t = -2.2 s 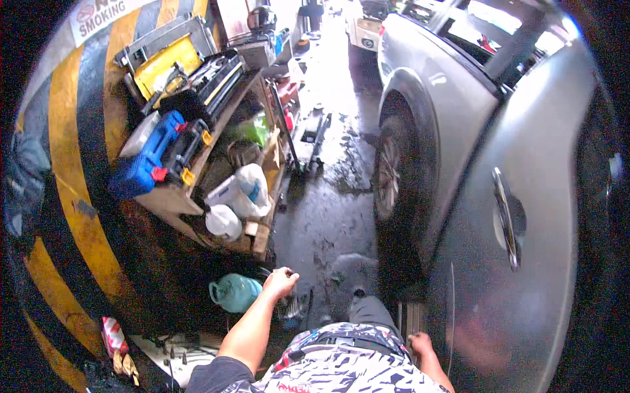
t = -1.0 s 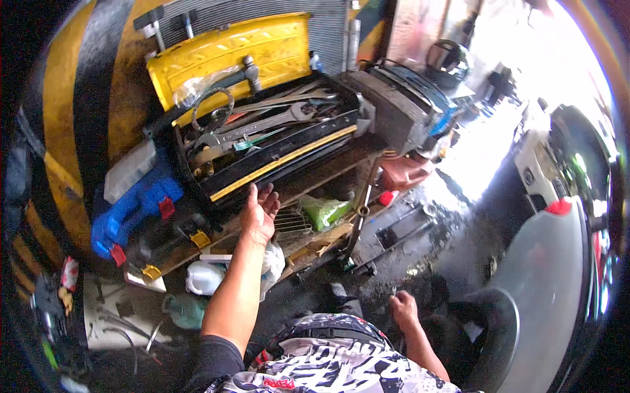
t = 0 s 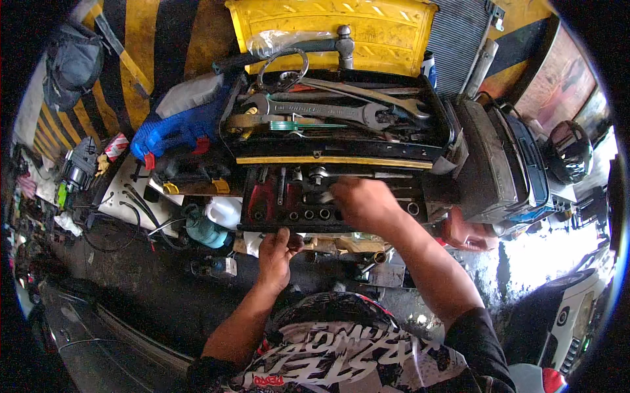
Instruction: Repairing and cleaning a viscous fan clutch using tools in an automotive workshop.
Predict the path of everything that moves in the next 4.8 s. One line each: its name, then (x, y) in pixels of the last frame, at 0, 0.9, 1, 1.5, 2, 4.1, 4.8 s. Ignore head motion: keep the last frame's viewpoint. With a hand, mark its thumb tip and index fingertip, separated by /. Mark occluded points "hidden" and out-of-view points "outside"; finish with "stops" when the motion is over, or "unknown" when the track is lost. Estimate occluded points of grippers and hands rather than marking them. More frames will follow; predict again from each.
black toolbox drawer with sockets: (333, 201) (331, 202) (332, 203) (326, 199) (321, 172) hidden hidden
large black screwdriver with metal cap: (317, 197) (317, 197) (317, 197) (329, 195) (207, 236) (61, 290) (52, 263)
small steel wrench: (328, 196) (361, 201) (360, 201) (365, 197) (329, 241) hidden (71, 228)
left hand: (280, 227)/(289, 233) (283, 233)/(289, 237) (283, 233)/(291, 238) (284, 229)/(292, 234) (285, 184)/(296, 181) (67, 289)/(67, 291) (56, 262)/(56, 263)
right hand: (340, 204)/(338, 198) (374, 210)/(376, 193) (373, 210)/(377, 191) (378, 207)/(381, 196) (330, 256)/(337, 243) (160, 258)/(161, 253) (70, 230)/(72, 227)

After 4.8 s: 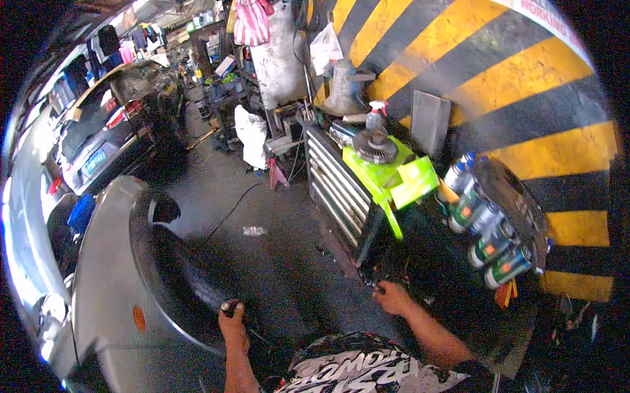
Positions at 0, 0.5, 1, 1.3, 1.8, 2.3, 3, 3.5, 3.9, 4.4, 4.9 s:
large black screwdriver with metal cap: (229, 309) (253, 191) (282, 133) (297, 114) (294, 96) (318, 95) (367, 100) (351, 113) (346, 137) (354, 134) (362, 132)
small steel wrench: (376, 287) (341, 214) (336, 137) (341, 153) (333, 137) hidden hidden hidden hidden hidden hidden
long chrome socket extension bar: hidden hidden (308, 108) (308, 108) (300, 97) (327, 89) (383, 191) (382, 131) (381, 131) (401, 161) (391, 162)
left hand: (240, 305)/(236, 302) (266, 189)/(260, 183) (285, 130)/(283, 123) (311, 111)/(312, 114) (303, 99)/(305, 100) (321, 93)/(331, 83) (377, 89)/(384, 88) (361, 108)/(365, 107) (350, 140)/(360, 134) (363, 135)/(369, 137) (376, 131)/(377, 138)
right hand: (374, 296)/(378, 289) (336, 219)/(342, 216) (339, 146)/(342, 142) (346, 156)/(349, 153) (337, 141)/(343, 136) (323, 119)/(328, 120) (360, 193)/(366, 198) (373, 148)/(389, 147) (374, 146)/(390, 141) (394, 167)/(391, 172) (392, 155)/(398, 174)

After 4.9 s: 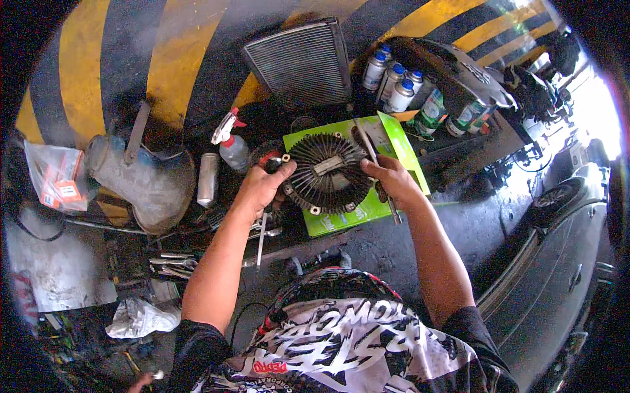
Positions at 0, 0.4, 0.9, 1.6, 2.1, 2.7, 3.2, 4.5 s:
large black screwdriver with metal cap: (269, 187) (252, 179) (327, 137) (355, 137) (361, 147) (372, 152) (363, 145) (368, 141)
long chrome socket extension bar: (377, 171) (381, 171) (379, 172) (382, 184) (424, 120) (420, 130) (517, 86) (385, 191)
left hand: (295, 164)/(291, 166) (250, 137)/(247, 139) (359, 110)/(345, 107) (388, 147)/(386, 128) (398, 167)/(397, 145) (399, 170)/(394, 161) (393, 164)/(389, 152) (387, 160)/(415, 84)
right hand: (363, 162)/(367, 164) (364, 165)/(371, 166) (361, 166)/(368, 168) (358, 167)/(367, 166) (432, 144)/(426, 126) (479, 169)/(467, 123) (492, 159)/(494, 101) (395, 210)/(384, 184)

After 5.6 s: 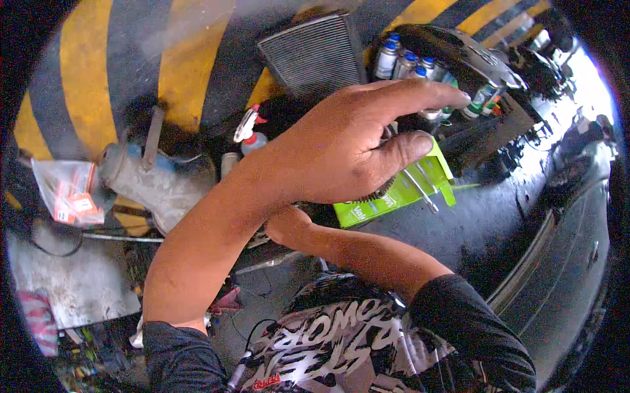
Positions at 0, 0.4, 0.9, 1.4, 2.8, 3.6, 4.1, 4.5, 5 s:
large black screwdriver with metal cap: (388, 136) (407, 125) (411, 143) (410, 135) (387, 134) (393, 125) (430, 183) (397, 161) (385, 147)
small steel wrench: hidden (318, 231) (393, 213) (386, 196) (386, 192) (382, 191) (377, 201) (386, 194) (424, 141)
round finned viscous fan clutch: (359, 175) (359, 175) (359, 175) (359, 175) (347, 162) (346, 162) (353, 164) (358, 158) (358, 158)
left hand: (430, 148)/(462, 106) (422, 120)/(447, 100) (425, 98)/(427, 119) (420, 101)/(430, 117) (309, 140)/(292, 135) (331, 135)/(318, 132) (342, 133)/(332, 125) (383, 185)/(384, 154) (369, 196)/(371, 169)
right hand: (269, 228)/(273, 225) (337, 243)/(331, 230) (398, 223)/(397, 207) (398, 213)/(391, 196) (398, 207)/(382, 190) (401, 202)/(382, 190) (396, 201)/(378, 198) (396, 201)/(387, 197) (388, 167)/(403, 114)

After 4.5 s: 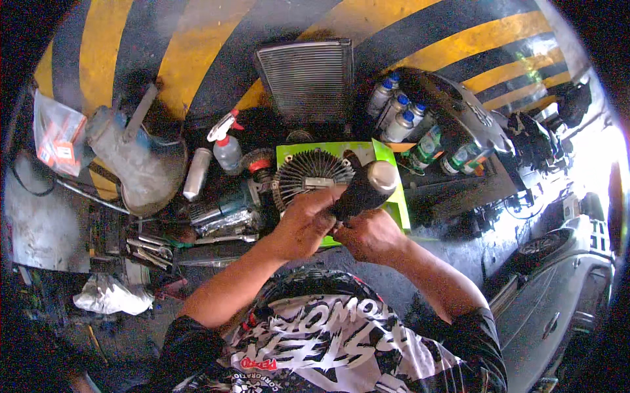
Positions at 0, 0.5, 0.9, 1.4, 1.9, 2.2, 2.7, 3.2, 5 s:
large black screwdriver with metal cap: (356, 198) (345, 182) (413, 142) (396, 156) (385, 153) (376, 155) (373, 159) stops
small steel wrench: (340, 227) (381, 186) (452, 170) (425, 172) (412, 167) (415, 184) (433, 196) (461, 215) (361, 214)
long chrome socket extension bar: (365, 222) (365, 222) (365, 222) (365, 222) (365, 222) (365, 222) (367, 222) (431, 138) (345, 231)
left hand: (329, 217)/(344, 189) (318, 224)/(328, 199) (291, 181)/(286, 166) (287, 161)/(285, 139) (358, 200)/(359, 191) (354, 203)/(355, 194) (347, 208)/(351, 200) stops
right hand: (348, 236)/(340, 230) (336, 202)/(368, 154) (390, 162)/(421, 123) (384, 167)/(412, 142) (377, 173)/(393, 148) (399, 194)/(401, 187) (379, 241)/(386, 229) (458, 222)/(473, 178) (368, 231)/(370, 215)

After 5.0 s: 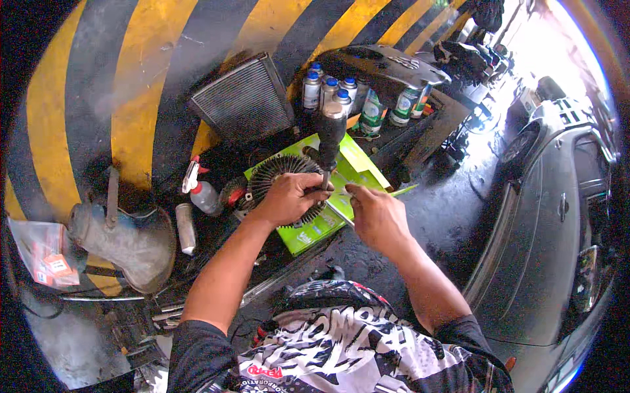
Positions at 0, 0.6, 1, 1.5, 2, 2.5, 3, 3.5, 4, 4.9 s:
large black screwdriver with metal cap: (329, 145) (343, 146) (341, 149) (343, 144) (352, 147) (352, 145) (369, 164) (316, 165) (272, 150) (327, 128)
small steel wrench: (343, 194) (336, 196) (334, 196) (330, 199) (333, 200) (333, 202) (331, 213) (345, 173) (331, 200) (374, 151)
left hand: (326, 196)/(326, 187) (330, 196)/(329, 186) (329, 194)/(329, 187) (268, 170)/(252, 161) (281, 167)/(265, 160) (283, 169)/(271, 159) (314, 193)/(309, 165) (321, 207)/(318, 197) (319, 167)/(316, 163) (330, 176)/(326, 170)
right hand: (355, 205)/(350, 191) (342, 212)/(342, 203) (338, 211)/(338, 202) (340, 210)/(334, 192) (340, 210)/(336, 192) (340, 209)/(336, 192) (343, 219)/(343, 213) (338, 179)/(342, 180) (316, 206)/(317, 207) (357, 165)/(360, 162)

